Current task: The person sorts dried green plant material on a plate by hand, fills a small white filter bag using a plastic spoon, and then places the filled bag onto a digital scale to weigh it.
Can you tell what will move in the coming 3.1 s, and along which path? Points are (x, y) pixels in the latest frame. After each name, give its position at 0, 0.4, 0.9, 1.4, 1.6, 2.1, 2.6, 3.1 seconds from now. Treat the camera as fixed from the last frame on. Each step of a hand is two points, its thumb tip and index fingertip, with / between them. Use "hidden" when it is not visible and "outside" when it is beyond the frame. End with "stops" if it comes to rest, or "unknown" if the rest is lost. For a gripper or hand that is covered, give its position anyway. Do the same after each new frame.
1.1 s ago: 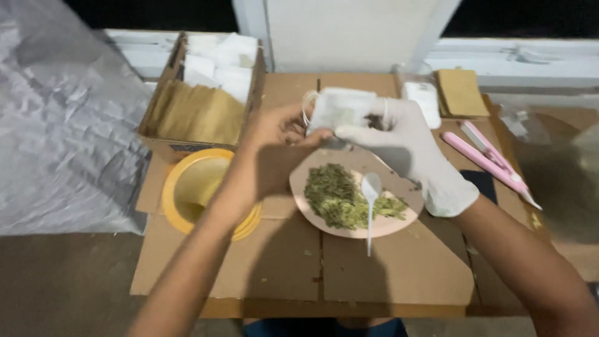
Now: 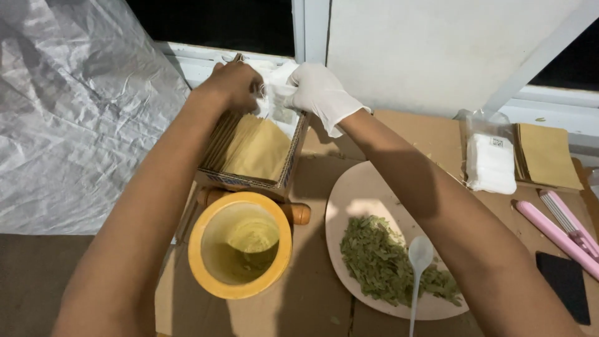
filled white filter bag: (278, 101) (273, 102) (282, 113) (284, 110) (292, 113) (321, 123) stops
left hand: (251, 106)/(257, 99) (237, 95)/(244, 93) (270, 111)/(270, 114) (272, 102)/(272, 108) (289, 78)/(291, 87) (501, 161)/(508, 160) (496, 193)/(508, 168) (501, 188)/(502, 170)
right hand: (286, 102)/(288, 97) (285, 126)/(284, 109) (287, 118)/(290, 106) (281, 107)/(294, 98) (322, 98)/(322, 90) (524, 197)/(528, 189) (516, 195)/(522, 193) (555, 201)/(561, 205)

